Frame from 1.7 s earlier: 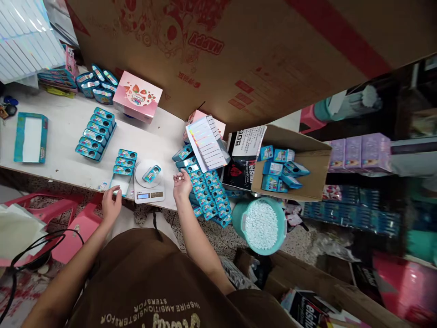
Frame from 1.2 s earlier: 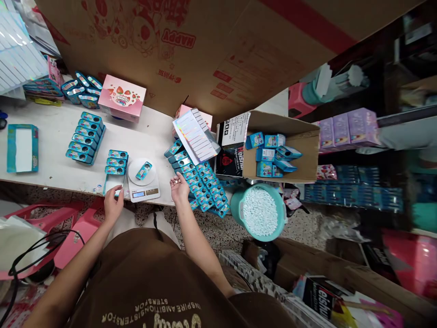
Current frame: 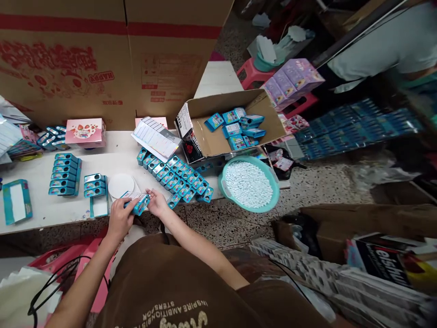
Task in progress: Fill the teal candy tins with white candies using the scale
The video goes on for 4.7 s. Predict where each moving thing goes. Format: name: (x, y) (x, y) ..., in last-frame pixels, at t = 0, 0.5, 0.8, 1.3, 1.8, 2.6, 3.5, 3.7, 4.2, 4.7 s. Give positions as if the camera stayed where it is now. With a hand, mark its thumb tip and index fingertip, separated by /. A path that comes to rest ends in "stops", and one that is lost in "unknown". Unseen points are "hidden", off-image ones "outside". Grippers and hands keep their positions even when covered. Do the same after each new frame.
teal candy tin: (141, 204) (139, 205) (122, 198) (117, 186) stops
handful of white candies: (148, 195) (149, 198) (151, 197) (162, 207) (159, 209) (152, 207) (134, 187) (131, 187) hidden hidden
left hand: (130, 210)/(139, 198) (129, 212)/(136, 200) (126, 203)/(118, 195) (121, 189)/(114, 185) (112, 210)/(104, 203) (100, 212)/(98, 208) (96, 217)/(94, 214) (95, 217)/(94, 213) (98, 212)/(97, 208) (100, 209)/(100, 205)
right hand: (151, 189)/(147, 189) (150, 191)/(146, 191) (153, 190)/(151, 190) (163, 200)/(161, 200) (161, 202)/(159, 203) (153, 202)/(152, 200) (133, 175)/(134, 181) (129, 180)/(130, 182) (117, 179)/(121, 184) (120, 178)/(121, 181)

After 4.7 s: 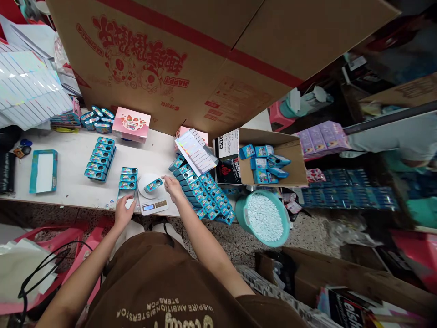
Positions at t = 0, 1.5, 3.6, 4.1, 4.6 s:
teal candy tin: (154, 185) (129, 193) (126, 188) stops
teal candy tin: hidden hidden (172, 200) (154, 183) (152, 184)
left hand: (135, 201)/(134, 196) (123, 205)/(130, 195) (169, 204)/(168, 198) (156, 186)/(154, 180) (140, 210)/(137, 202)
right hand: (167, 176)/(164, 179) (189, 205)/(185, 211) (231, 230)/(229, 231) (212, 230)/(211, 232) (201, 225)/(200, 226)

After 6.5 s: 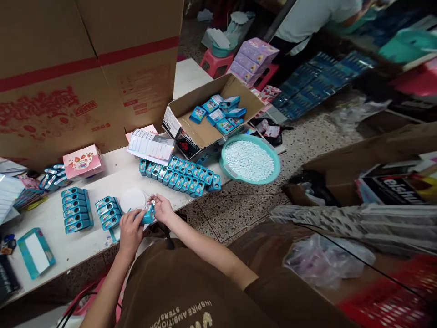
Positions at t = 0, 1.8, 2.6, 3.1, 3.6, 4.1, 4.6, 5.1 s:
teal candy tin: (148, 213) (125, 204) (131, 200) stops
handful of white candies: hidden (172, 209) (181, 216) (178, 216) (177, 215) (164, 212) (160, 210) (158, 208)
left hand: (140, 222)/(146, 210) (130, 208)/(120, 206) (130, 215)/(118, 208) (119, 228)/(110, 224) (117, 227)/(109, 224) (161, 223)/(161, 219) (157, 216)/(156, 215) (160, 217)/(161, 215)

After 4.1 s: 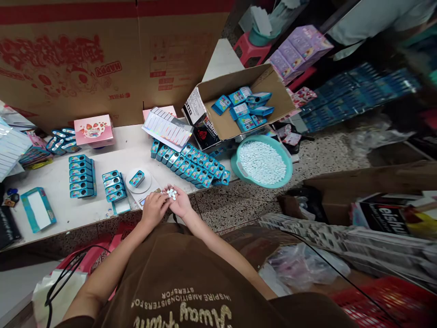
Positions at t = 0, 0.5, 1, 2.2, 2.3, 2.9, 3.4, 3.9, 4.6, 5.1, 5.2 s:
teal candy tin: (137, 179) (137, 179) (137, 179) (137, 179) (137, 179) (137, 177) (138, 178) (138, 178) (139, 183) (149, 183) (157, 187)
left hand: (169, 202)/(168, 199) (166, 196)/(165, 195) (169, 197)/(170, 195) (142, 173)/(142, 173) (141, 174)/(140, 172) (134, 179)/(126, 173) (133, 177)/(126, 172) (135, 180)/(128, 174) (140, 192)/(132, 183) (145, 190)/(146, 180) (149, 195)/(153, 182)
right hand: (172, 186)/(170, 185) (168, 183)/(166, 182) (169, 180)/(163, 181) (176, 183)/(173, 180) (177, 183)/(175, 180) (179, 184)/(176, 182) (181, 186)/(178, 184) (183, 187)/(180, 185) (176, 192)/(173, 190) (179, 189)/(177, 187) (178, 185)/(176, 184)

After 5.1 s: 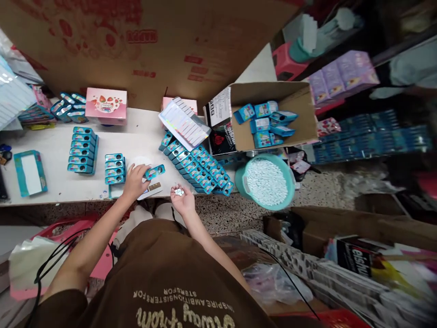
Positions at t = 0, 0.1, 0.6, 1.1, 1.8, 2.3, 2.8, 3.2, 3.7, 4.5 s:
teal candy tin: (154, 172) (162, 179) (168, 185) (153, 184) (168, 203) (171, 199) (151, 181) (140, 166) stops
handful of white candies: (179, 191) (179, 187) (175, 180) (181, 182) (175, 193) (179, 191) (185, 188) (195, 191) (186, 191) (187, 193)
left hand: (148, 179)/(152, 169) (152, 185)/(159, 173) (160, 195)/(171, 182) (158, 192)/(151, 180) (165, 213)/(173, 199) (169, 210)/(176, 197) (159, 187)/(149, 178) (147, 169)/(137, 163) (137, 187)/(124, 178) (131, 206)/(120, 201)
right hand: (182, 186)/(181, 184) (182, 182)/(181, 180) (175, 174)/(173, 172) (181, 175)/(180, 174) (172, 184)/(172, 184) (176, 182)/(176, 183) (183, 180)/(185, 182) (196, 182)/(197, 185) (185, 182)/(186, 185) (186, 184)/(187, 186)

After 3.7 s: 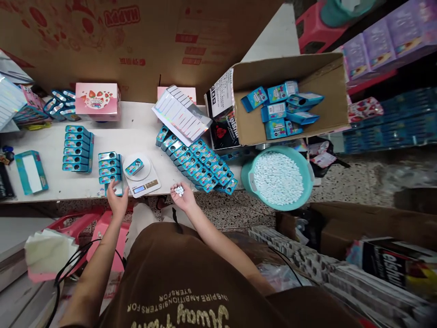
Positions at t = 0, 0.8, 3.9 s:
handful of white candies: (180, 190) (181, 193) (202, 192)
left hand: (129, 187)/(115, 179) (123, 206)/(112, 202) (121, 158)/(118, 163)
right hand: (179, 181)/(180, 184) (180, 183)/(180, 186) (198, 212)/(190, 207)

